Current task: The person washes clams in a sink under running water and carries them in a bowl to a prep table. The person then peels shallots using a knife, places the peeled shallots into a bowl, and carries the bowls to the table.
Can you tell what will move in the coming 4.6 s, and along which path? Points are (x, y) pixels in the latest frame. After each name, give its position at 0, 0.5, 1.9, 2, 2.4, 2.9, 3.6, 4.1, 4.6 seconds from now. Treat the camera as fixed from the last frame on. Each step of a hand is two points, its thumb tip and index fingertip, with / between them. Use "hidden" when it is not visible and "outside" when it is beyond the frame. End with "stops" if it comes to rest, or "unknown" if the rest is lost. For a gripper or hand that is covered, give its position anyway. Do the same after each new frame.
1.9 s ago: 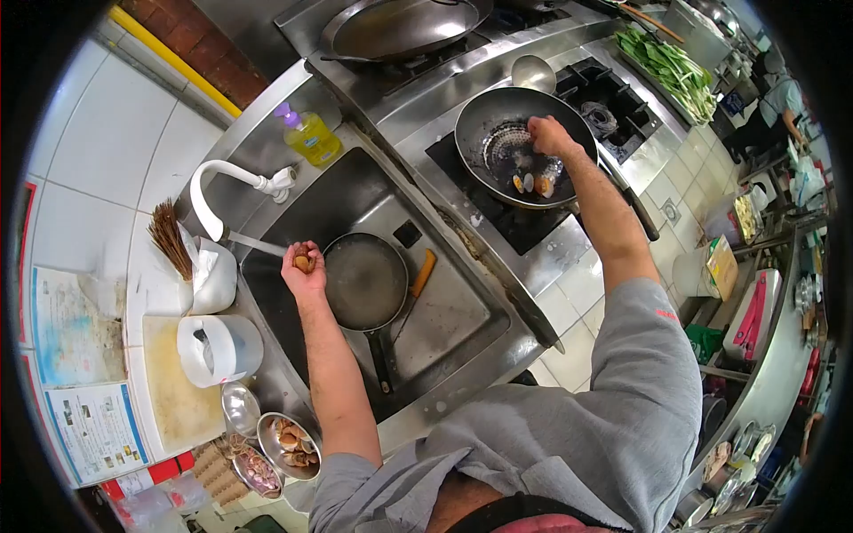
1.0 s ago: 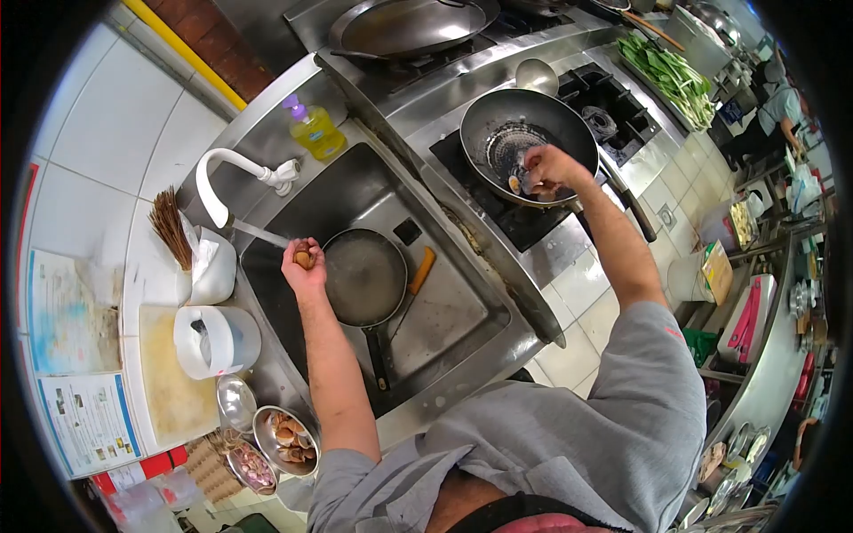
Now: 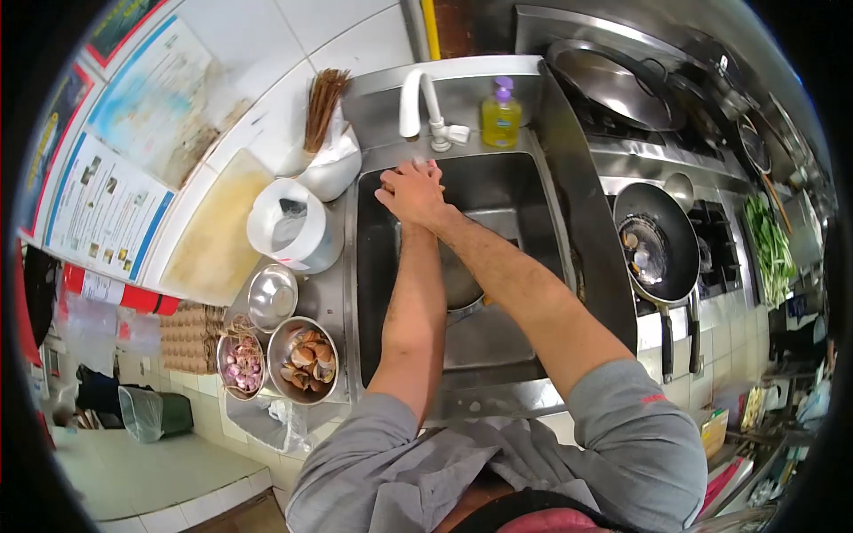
handful of brown clams: (437, 193) (437, 187) (433, 187) (424, 188) (438, 173) (375, 270) (294, 352) hidden hidden
left hand: (390, 162)/(399, 156) (424, 168)/(439, 170) (415, 166)/(418, 160) (404, 169)/(407, 163) (421, 163)/(415, 154) (359, 268)/(350, 261) (297, 342)/(276, 342) stops
right hand: (382, 189)/(386, 175) (450, 155)/(438, 158) (445, 164)/(432, 163) (439, 164)/(427, 161) (451, 153)/(432, 155) (378, 248)/(365, 255) (317, 271)/(314, 246) (647, 244)/(645, 234) (647, 235)/(645, 234)

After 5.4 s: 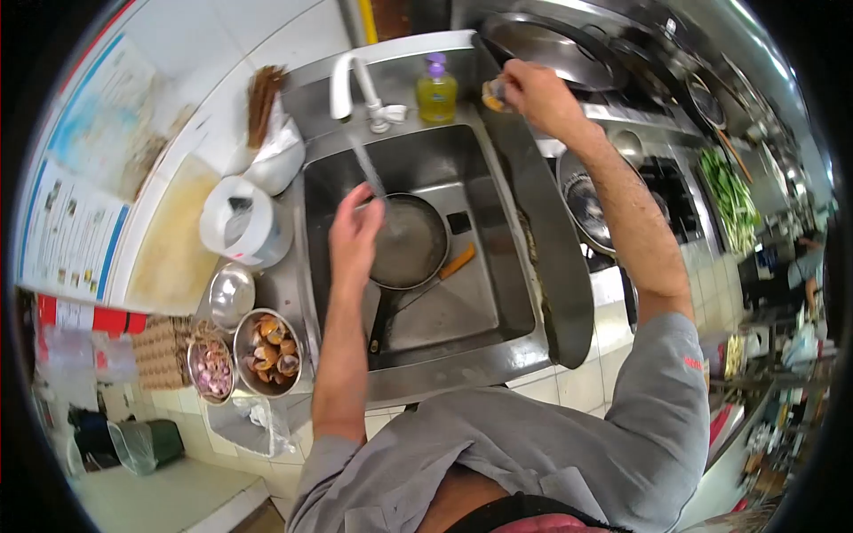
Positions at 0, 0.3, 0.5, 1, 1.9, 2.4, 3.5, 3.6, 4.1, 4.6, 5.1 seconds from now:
steel bowl of clams: (268, 352) (268, 352) (268, 352) (268, 352) (268, 352) (268, 352) (360, 282) (374, 280) (405, 272) (438, 311) (648, 437)
open orange and white clam: (494, 95) (378, 162) (365, 166) (378, 169) hidden hidden hidden hidden hidden hidden hidden
left hand: (379, 201)/(368, 184) (347, 148)/(373, 143) (357, 156)/(362, 149) (363, 158)/(361, 154) (373, 261)/(378, 244) (265, 344)/(245, 326) (349, 294)/(327, 277) (368, 290)/(345, 272) (401, 296)/(383, 270) (387, 321)/(392, 290) (627, 433)/(634, 407)
right hand: (508, 81)/(513, 76) (377, 144)/(376, 137) (360, 158)/(361, 146) (372, 164)/(373, 155) (399, 125)/(409, 103) (390, 105)/(394, 114) (354, 288)/(358, 253) (368, 284)/(374, 250) (400, 286)/(415, 254) (465, 357)/(491, 332) (671, 485)/(670, 470)

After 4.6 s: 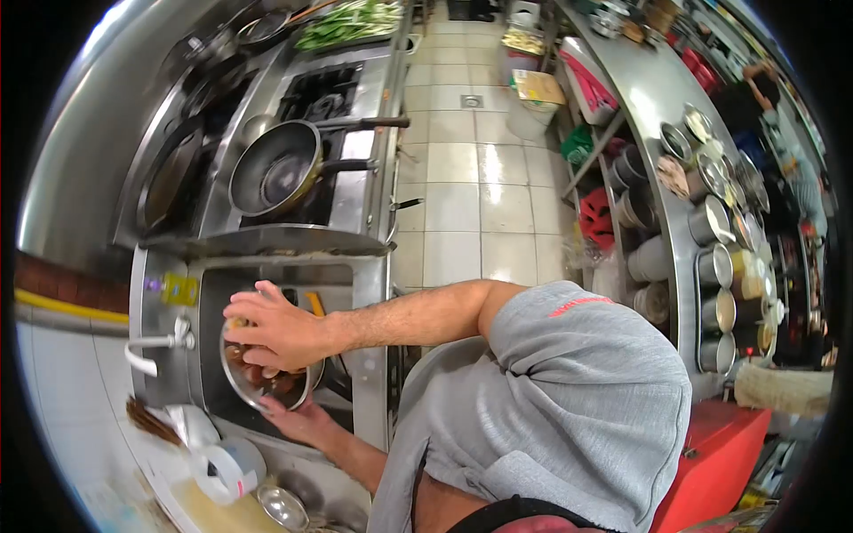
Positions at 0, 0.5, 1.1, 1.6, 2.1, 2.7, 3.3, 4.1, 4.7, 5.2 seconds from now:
steel bowl of clams: (267, 357) (441, 169) (536, 103) (542, 72) (615, 71) (656, 97) (650, 89) (637, 51) (633, 41) (633, 40)
left hand: (258, 397)/(252, 383) (393, 207)/(386, 191) (516, 94)/(512, 95) (524, 50)/(523, 55) (461, 110)/(456, 116) (472, 96)/(468, 101) (471, 76)/(466, 82) (496, 69)/(490, 74) (485, 84)/(477, 90) (477, 116)/(470, 123)
right hand: (255, 357)/(231, 336) (505, 137)/(500, 137) (573, 102)/(581, 111) (564, 77)/(574, 79) (623, 75)/(628, 78) (649, 90)/(651, 97) (640, 81)/(643, 85) (636, 47)/(637, 49) (633, 40)/(635, 44) outside

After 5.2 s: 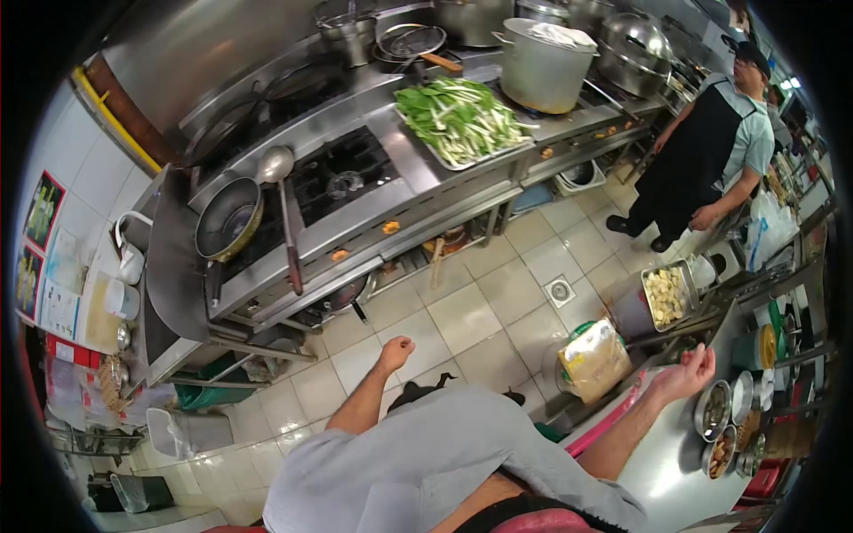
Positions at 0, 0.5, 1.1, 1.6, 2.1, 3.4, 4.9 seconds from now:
left hand: (414, 344)/(409, 338) (106, 390)/(108, 386) (100, 475)/(101, 449) (95, 459)/(88, 441) (300, 178)/(296, 168) (398, 101)/(396, 102) (408, 119)/(407, 117)
right hand: (702, 345)/(709, 345) outside/(355, 443) outside (625, 513)/(635, 357) (478, 237)/(478, 234) (510, 312)/(509, 318) (507, 311)/(505, 316)

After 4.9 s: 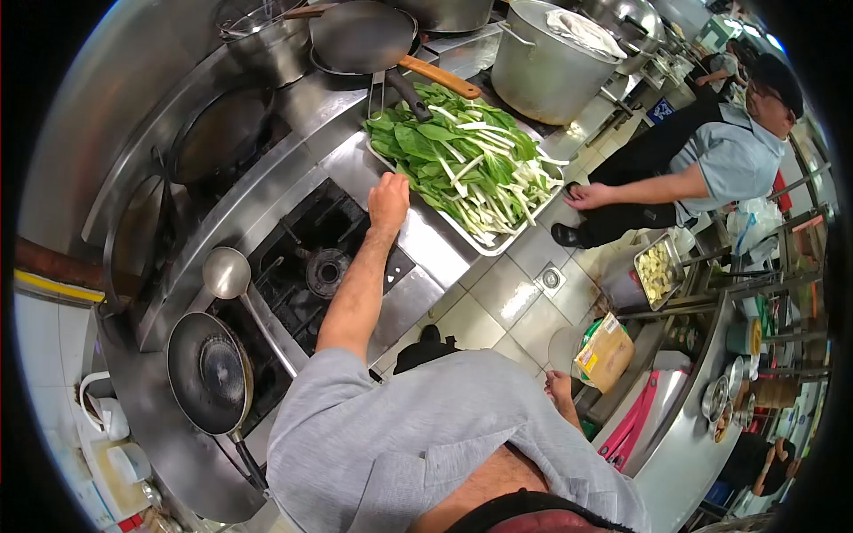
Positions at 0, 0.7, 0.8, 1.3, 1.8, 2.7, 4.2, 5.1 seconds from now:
long knife with orange handle: hidden hidden hidden hidden hidden (226, 436) (226, 436) (206, 460)
left hand: (407, 180)/(404, 176) (497, 318)/(495, 315) (494, 330)/(492, 328) (404, 415)/(390, 398) (362, 474)/(348, 467) (340, 512)/(335, 508) outside (137, 436)/(129, 427)
right hand: (547, 368)/(544, 370) (551, 380)/(548, 381) (552, 388)/(549, 390) (547, 419)/(545, 420) (503, 421)/(505, 420) (408, 455)/(412, 450) (223, 433)/(223, 426) (209, 467)/(210, 461)

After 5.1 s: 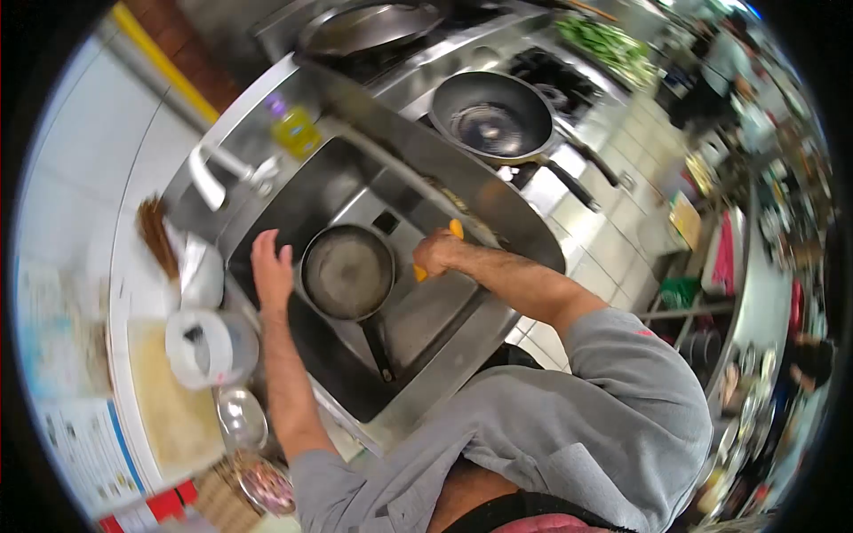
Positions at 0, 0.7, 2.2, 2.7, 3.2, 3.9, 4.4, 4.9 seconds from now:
long knife with orange handle: (418, 274) (360, 260) (446, 312) (450, 293) (445, 295) (447, 324) (455, 401) (497, 411)
left hand: (286, 245)/(274, 227) (273, 174)/(272, 150) (274, 186)/(270, 164) (286, 175)/(278, 151) (278, 168)/(280, 153) (455, 356)/(445, 345) (500, 419)/(492, 408) (435, 464)/(402, 462)
right hand: (441, 267)/(437, 262) (378, 285)/(379, 271) (483, 364)/(489, 338) (476, 354)/(486, 327) (476, 354)/(482, 327) (481, 382)/(478, 355) (504, 449)/(489, 418) (503, 467)/(504, 434)

